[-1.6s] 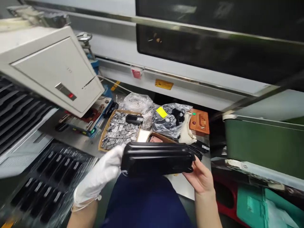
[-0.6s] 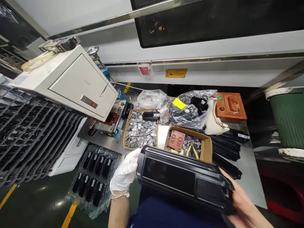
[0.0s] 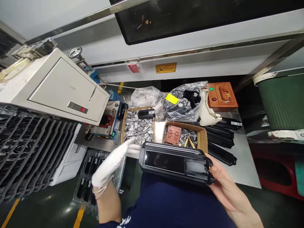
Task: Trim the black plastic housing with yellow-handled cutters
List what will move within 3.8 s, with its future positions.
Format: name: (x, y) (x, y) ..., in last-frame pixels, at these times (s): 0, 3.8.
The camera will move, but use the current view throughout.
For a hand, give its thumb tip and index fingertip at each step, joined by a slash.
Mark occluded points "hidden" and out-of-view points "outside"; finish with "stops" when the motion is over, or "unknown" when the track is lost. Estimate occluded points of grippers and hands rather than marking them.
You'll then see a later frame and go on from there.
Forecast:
yellow-handled cutters: (190, 142) (185, 161)
right hand: (207, 163)/(197, 154) (203, 168)/(166, 150)

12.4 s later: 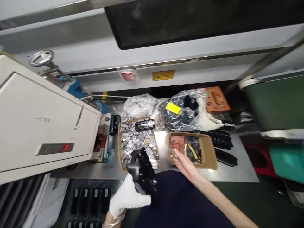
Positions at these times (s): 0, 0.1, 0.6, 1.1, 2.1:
black plastic housing: (143, 172) (155, 172) (203, 192) (222, 202) (196, 177)
small silver-grey insert: (173, 153) (181, 162) outside (250, 226) hidden
left hand: (155, 190)/(154, 171) (158, 189)/(154, 161) (196, 199)/(194, 185) (197, 199)/(200, 184) (177, 172)/(194, 163)
right hand: (173, 149)/(168, 153) (188, 160)/(179, 158) outside outside/(243, 220) (210, 188)/(198, 183)

